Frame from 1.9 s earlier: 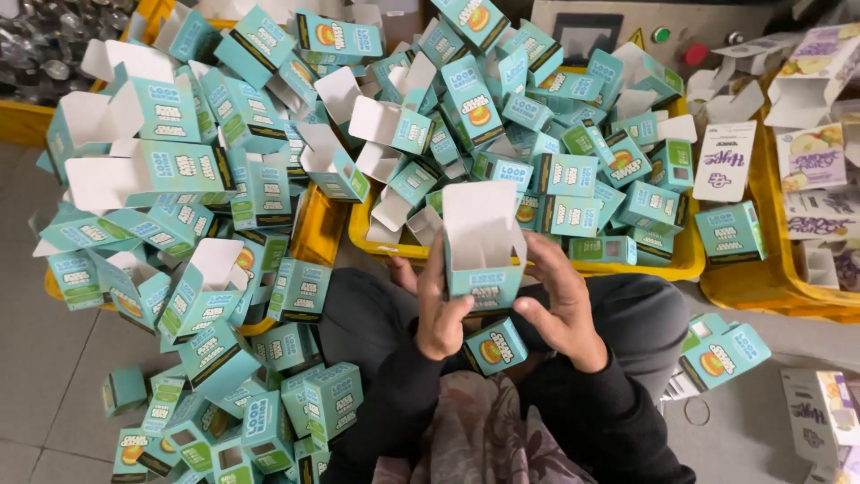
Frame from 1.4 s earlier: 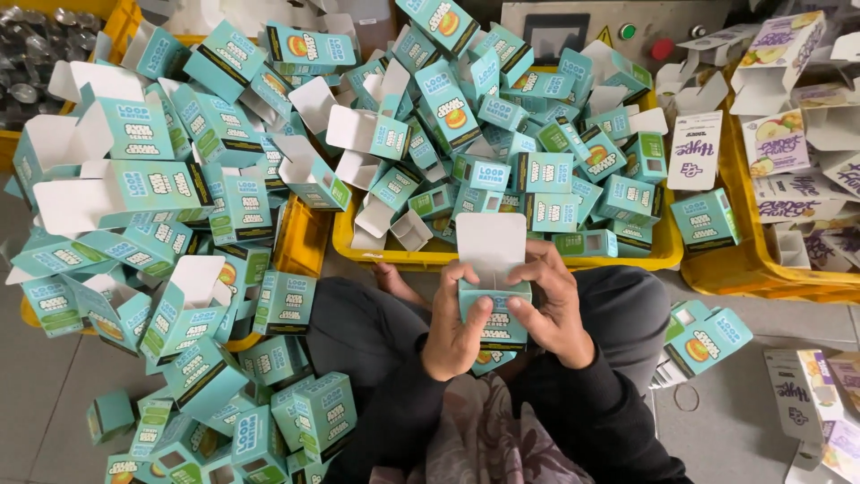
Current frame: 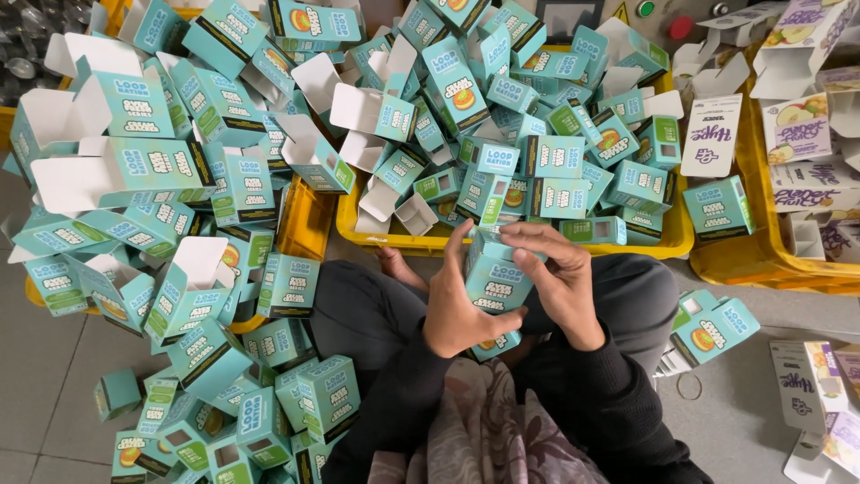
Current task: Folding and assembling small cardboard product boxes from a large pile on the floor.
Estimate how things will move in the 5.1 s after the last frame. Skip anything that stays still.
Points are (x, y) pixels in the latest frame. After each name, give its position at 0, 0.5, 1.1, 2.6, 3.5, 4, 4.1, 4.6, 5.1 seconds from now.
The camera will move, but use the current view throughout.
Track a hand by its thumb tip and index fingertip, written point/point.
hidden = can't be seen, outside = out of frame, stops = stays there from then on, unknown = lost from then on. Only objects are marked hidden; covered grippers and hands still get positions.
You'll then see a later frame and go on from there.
teal cardboard box: (499, 273) (490, 273) (481, 265) (566, 113) stops
teal cardboard box: (384, 116) (384, 116) (384, 116) (372, 109) (517, 258) (528, 281) (528, 289) (520, 271) (512, 277)
left hand: (522, 312)/(468, 218) (510, 305)/(460, 219) (504, 292)/(449, 221) (376, 136)/(367, 113) (508, 277)/(462, 229) (522, 296)/(511, 270) (517, 295)/(507, 275) (524, 295)/(464, 234) (532, 311)/(470, 227)
right hand: (514, 251)/(503, 241) (488, 278)/(486, 240) (491, 272)/(497, 235) (505, 296)/(496, 266) (535, 278)/(562, 213) (541, 281)/(528, 260) (532, 289)/(532, 276) (524, 270)/(532, 261) (517, 262)/(510, 248)

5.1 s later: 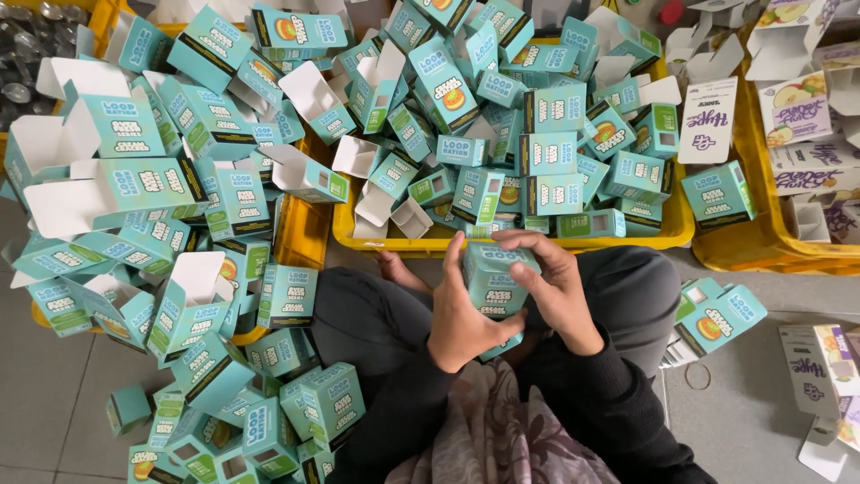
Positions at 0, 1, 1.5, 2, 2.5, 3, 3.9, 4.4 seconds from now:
teal cardboard box: (497, 282) (483, 281) (483, 287) (484, 285) (486, 288) (489, 298) (613, 52) (590, 82)
left hand: (526, 313)/(459, 231) (513, 312)/(447, 229) (505, 301)/(464, 241) (507, 295)/(463, 253) (508, 296)/(459, 255) (508, 298)/(463, 263) (471, 272)/(412, 227) (344, 193)/(270, 209)
right hand: (507, 265)/(499, 251) (482, 288)/(480, 251) (489, 281)/(495, 245) (491, 275)/(498, 260) (490, 274)/(485, 258) (497, 279)/(488, 268) (659, 51)/(650, 44) (560, 180)/(561, 165)

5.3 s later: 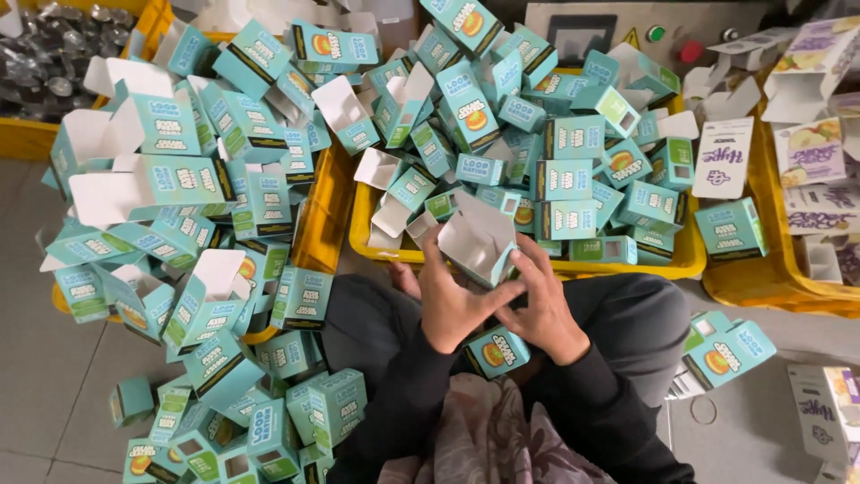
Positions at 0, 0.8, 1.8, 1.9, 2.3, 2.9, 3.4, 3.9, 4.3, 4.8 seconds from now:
teal cardboard box: (477, 242) (523, 298) (525, 289) (524, 289) (516, 288) (509, 288) (510, 296) (592, 267) (607, 245) (625, 216)
left hand: (536, 286)/(454, 223) (509, 289)/(508, 274) (546, 331)/(493, 242) (545, 328)/(490, 240) (539, 326)/(480, 240) (543, 318)/(477, 237) (512, 292)/(496, 254) (473, 270)/(420, 234) (420, 231)/(385, 212) (368, 168)/(366, 163)
right hand: (488, 292)/(515, 244) (533, 287)/(542, 284) (530, 263)/(526, 251) (527, 265)/(523, 254) (531, 263)/(512, 253) (518, 276)/(513, 260) (520, 272)/(519, 262) (593, 229)/(621, 187) (601, 216)/(621, 188) (538, 280)/(536, 264)

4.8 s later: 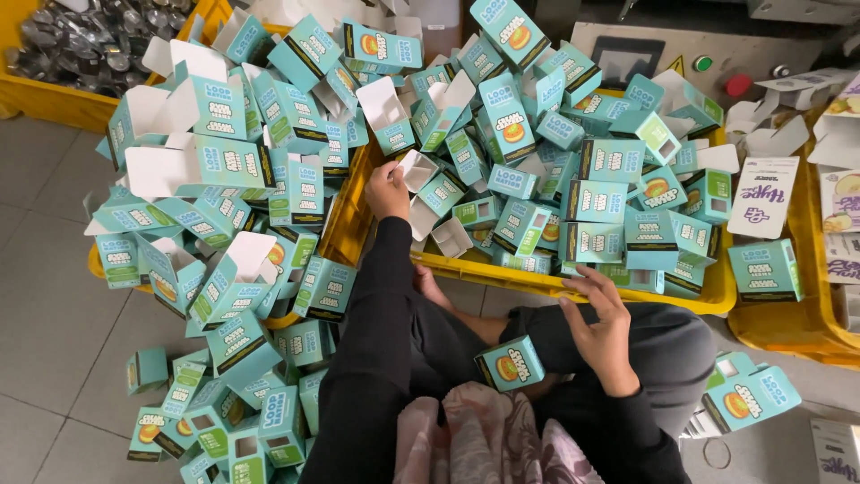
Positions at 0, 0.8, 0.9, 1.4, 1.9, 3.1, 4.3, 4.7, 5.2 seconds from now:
small teal cardboard box: (417, 171) (552, 283) (544, 285) (530, 269) (539, 296) (535, 305) (527, 303) stops
left hand: (399, 169)/(397, 165) (565, 331)/(538, 268) (546, 320)/(526, 254) (541, 300)/(512, 255) (537, 295)/(528, 263) (527, 291)/(499, 251) (515, 281)/(516, 252) (513, 287)/(514, 257) (510, 287)/(511, 259)
right hand: (563, 296)/(563, 279) (550, 281)/(555, 292) (550, 280)/(553, 294) (560, 303)/(588, 264) (557, 286)/(544, 267) (549, 271)/(540, 262) (541, 274)/(533, 262) (546, 278)/(531, 266) (537, 285)/(539, 256)

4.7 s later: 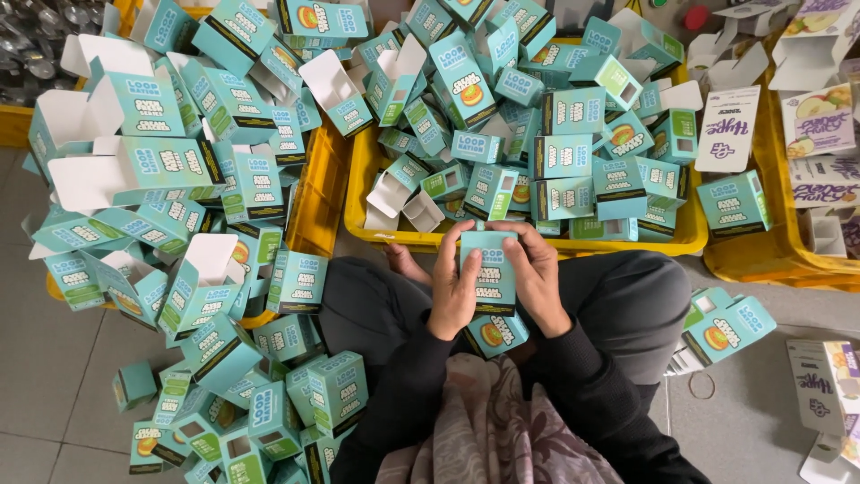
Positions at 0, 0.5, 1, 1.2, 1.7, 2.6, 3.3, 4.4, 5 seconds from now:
small teal cardboard box: (489, 270) (486, 266) (483, 277) (487, 278) (490, 282) (483, 272) (490, 271) (668, 135) (640, 143)
left hand: (474, 251)/(473, 220) (470, 252)/(470, 223) (482, 254)/(482, 243) (478, 252)/(481, 243) (483, 251)/(487, 244) (474, 258)/(464, 228) (481, 254)/(472, 230) (454, 243)/(450, 217) (381, 202)/(360, 186)
right hand: (507, 238)/(491, 228) (499, 246)/(497, 216) (481, 276)/(494, 220) (483, 275)/(501, 221) (485, 278)/(495, 223) (486, 252)/(497, 229) (495, 249)/(506, 233) (711, 125)/(721, 118) (635, 193)/(691, 167)

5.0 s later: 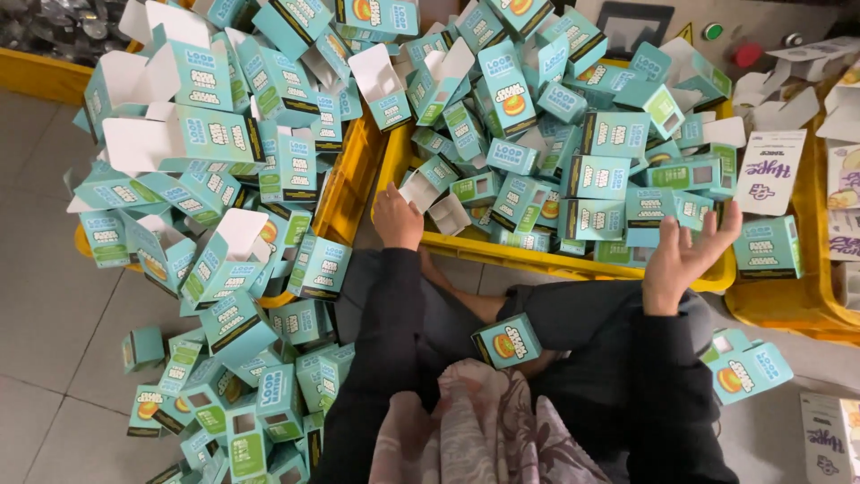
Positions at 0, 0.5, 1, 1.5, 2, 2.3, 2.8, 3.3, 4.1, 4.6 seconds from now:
small teal cardboard box: (429, 183) (425, 168) (504, 271) (519, 266) (522, 267) (521, 271) (516, 281) stops
left hand: (410, 204)/(391, 186) (412, 164)/(413, 154) (479, 210)/(484, 195) (526, 258)/(486, 217) (526, 265)/(501, 227) (523, 270)/(502, 231) (516, 262)/(505, 256) (527, 271)/(488, 232) (517, 260)/(496, 233) (510, 259)/(502, 241)
right hand: (668, 223)/(730, 203) (624, 246)/(673, 222) (521, 263)/(534, 214) (534, 256)/(550, 224) (537, 257)/(547, 226) (524, 272)/(536, 229) (531, 265)/(527, 267) (534, 249)/(518, 246) (528, 252)/(516, 246) (535, 273)/(517, 236)

